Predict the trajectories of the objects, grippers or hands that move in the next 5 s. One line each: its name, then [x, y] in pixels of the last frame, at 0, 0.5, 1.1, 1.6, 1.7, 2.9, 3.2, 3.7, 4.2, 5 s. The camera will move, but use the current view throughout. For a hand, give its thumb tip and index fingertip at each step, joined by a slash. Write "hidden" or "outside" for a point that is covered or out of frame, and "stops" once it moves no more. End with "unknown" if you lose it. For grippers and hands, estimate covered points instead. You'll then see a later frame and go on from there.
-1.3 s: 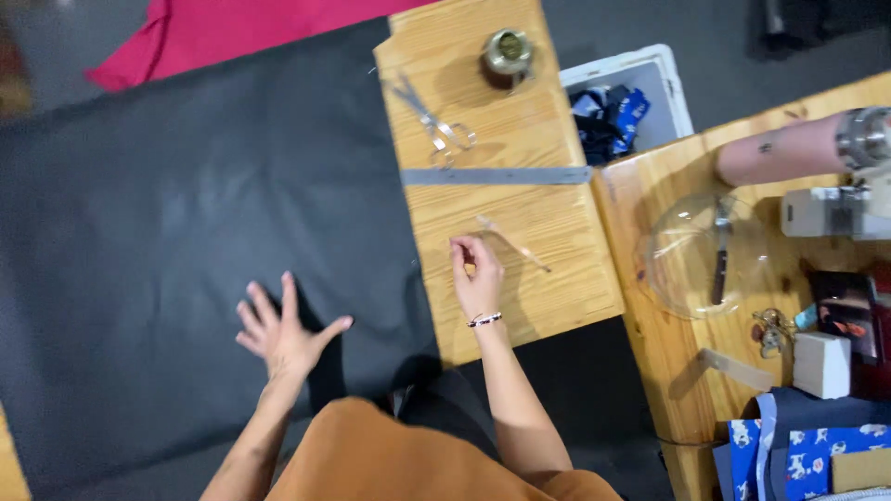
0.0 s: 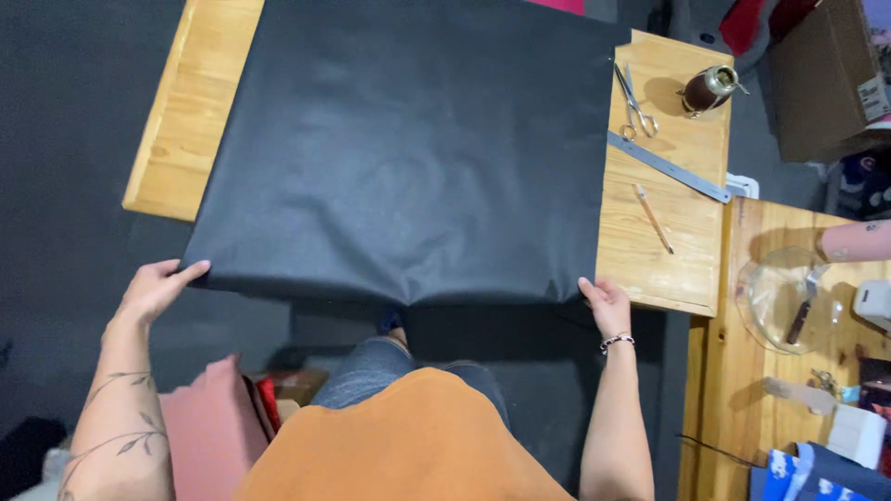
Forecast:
large black fabric sheet: [411, 160] [423, 242] [410, 286] [405, 134] [406, 131] [394, 153] [388, 152] [398, 130] [391, 105] [381, 113]
left hand: [208, 260]/[177, 261] [214, 345]/[189, 371] [164, 353]/[165, 353] [199, 138]/[220, 121] [208, 139]/[235, 130] [210, 242]/[194, 253] [198, 214]/[190, 224] [202, 149]/[197, 154] [207, 143]/[189, 141] [189, 179]/[178, 213]
right hand: [580, 281]/[588, 279] [600, 342]/[615, 322] [630, 358]/[613, 342] [591, 220]/[589, 222] [590, 217]/[590, 223] [578, 283]/[581, 295] [576, 282]/[581, 296] [570, 259]/[580, 257] [559, 242]/[572, 235] [561, 272]/[571, 267]

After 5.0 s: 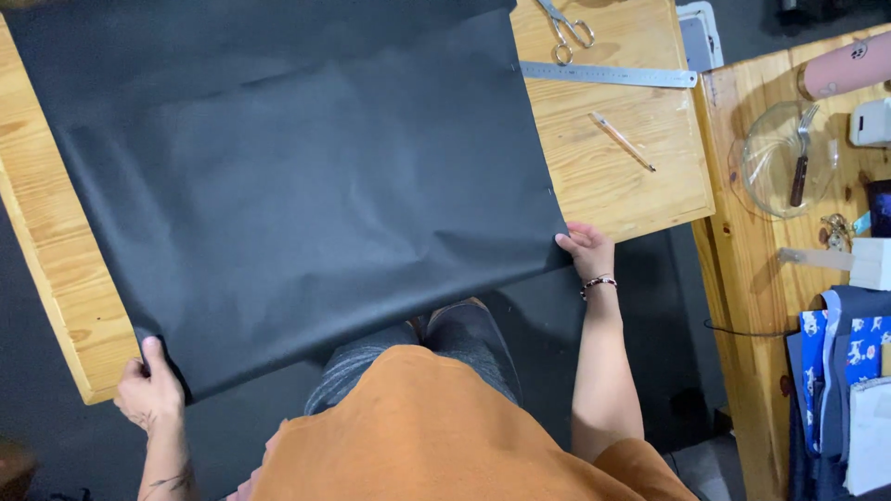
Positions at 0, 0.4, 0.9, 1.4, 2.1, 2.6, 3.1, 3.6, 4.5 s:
large black fabric sheet: [299, 174] [308, 177] [334, 137] [381, 90] [397, 72] [390, 81] [386, 83] [379, 92] [368, 105]
left hand: [148, 341]/[159, 374] [152, 352]/[155, 375] [384, 165]/[375, 147] [501, 42]/[507, 18] [496, 42]/[503, 17] [487, 55]/[482, 7] [481, 57]/[497, 34] [498, 54]/[492, 18] [490, 59]/[475, 50]
right hand: [558, 240]/[566, 228] [558, 242]/[568, 231] [539, 160]/[548, 146] [500, 91]/[512, 59] [530, 72]/[537, 56] [523, 79]/[516, 72] [507, 62]/[508, 52] [511, 51]/[501, 57] [486, 83]/[489, 60]

